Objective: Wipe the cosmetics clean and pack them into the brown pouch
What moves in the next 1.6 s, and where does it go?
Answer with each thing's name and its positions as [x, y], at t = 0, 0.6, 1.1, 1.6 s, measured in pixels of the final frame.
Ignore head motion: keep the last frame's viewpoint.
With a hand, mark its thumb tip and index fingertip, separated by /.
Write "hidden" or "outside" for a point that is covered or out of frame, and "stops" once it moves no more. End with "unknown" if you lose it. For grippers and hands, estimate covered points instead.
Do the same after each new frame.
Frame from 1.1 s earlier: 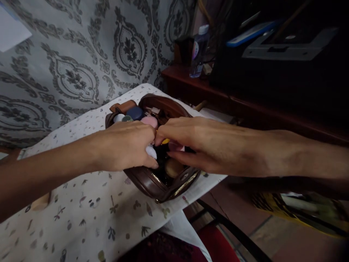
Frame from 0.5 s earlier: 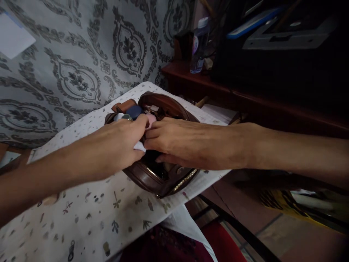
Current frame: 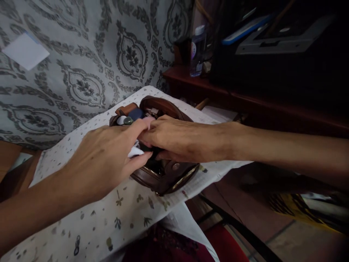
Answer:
white wipe: [135, 151] hidden hidden [101, 151]
left hand: [144, 150]/[148, 130] [161, 171]/[141, 174] [159, 168]/[144, 176] [135, 142]/[139, 143]
right hand: [157, 155]/[145, 151] [156, 156]/[154, 162] [162, 153]/[157, 158] [165, 158]/[145, 154]

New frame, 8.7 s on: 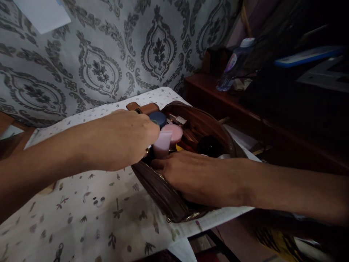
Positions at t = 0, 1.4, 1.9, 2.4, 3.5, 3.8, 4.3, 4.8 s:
dark bottle with gold collar: [148, 151] [159, 160] [158, 165] [156, 160] hidden hidden hidden hidden
small gold-lidded cream jar: hidden hidden hidden hidden hidden hidden [170, 180] [175, 163]
left hand: [144, 147]/[138, 150] [147, 165]/[146, 174] [146, 167]/[152, 178] [149, 161]/[157, 156] unknown
right hand: [170, 182]/[160, 187] [178, 188]/[173, 194] [182, 195]/[178, 196] [182, 190]/[170, 192] [184, 192]/[180, 195] [185, 196]/[160, 196] [183, 190]/[161, 186] [181, 180]/[166, 159]

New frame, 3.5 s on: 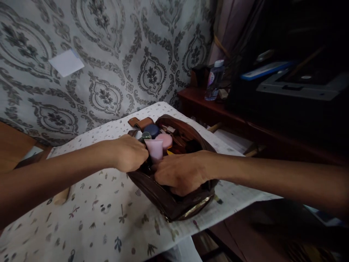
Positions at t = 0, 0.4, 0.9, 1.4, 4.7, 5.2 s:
small gold-lidded cream jar: hidden hidden [159, 177] [156, 160] [168, 178] [167, 177]
right hand: [173, 189]/[172, 192] [173, 191]/[154, 193] [170, 184]/[151, 181] [161, 171]/[149, 157] unknown

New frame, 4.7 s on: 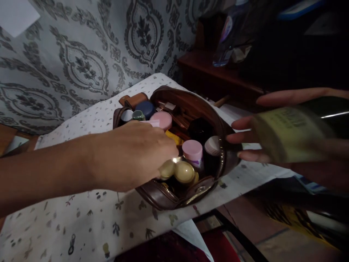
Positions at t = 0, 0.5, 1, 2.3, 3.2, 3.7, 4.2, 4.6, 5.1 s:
white wipe: hidden hidden hidden [109, 157] [114, 156] [121, 157] [128, 163] stops
small gold-lidded cream jar: [166, 170] [164, 168] hidden [141, 162] [146, 161] [154, 161] [158, 162] [163, 156] [164, 154]
small gold-lidded cream jar: [185, 172] [185, 172] hidden hidden hidden hidden hidden hidden [189, 184]
wide jar with dark green lid: hidden hidden [171, 160] [163, 168] [167, 178] stops

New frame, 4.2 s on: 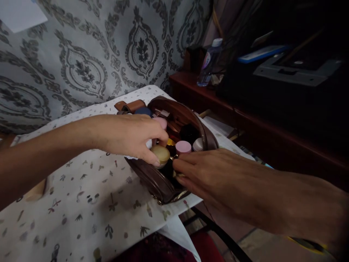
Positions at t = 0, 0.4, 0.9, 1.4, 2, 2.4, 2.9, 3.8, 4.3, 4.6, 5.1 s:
white wipe: [133, 157] [133, 157] [134, 157] [134, 158] [151, 152] [135, 158] [136, 157] [151, 154] [124, 145] [113, 164] [102, 184]
small gold-lidded cream jar: [160, 155] [166, 150] [165, 149] [167, 157] [162, 161] [165, 156] [166, 152] [160, 163] stops
small gold-lidded cream jar: hidden hidden [182, 176] [187, 172] [186, 171] [181, 173] [178, 172] stops
left hand: [159, 161]/[154, 154] [161, 153]/[154, 151] [164, 154]/[155, 151] [163, 164]/[168, 152] [161, 168]/[171, 157] [164, 162]/[164, 157] [169, 154]/[164, 149] [156, 166]/[160, 156] [128, 120]/[122, 121] [105, 144]/[103, 149] [98, 158]/[97, 168]
right hand: [181, 175]/[182, 182] [178, 179]/[184, 180] [188, 170]/[188, 176] [187, 172]/[183, 168] [190, 173]/[180, 162] [199, 177]/[185, 178] [187, 173]/[185, 176] [195, 177]/[192, 182] [202, 153]/[189, 152] [197, 154]/[198, 163] [183, 153]/[167, 150]

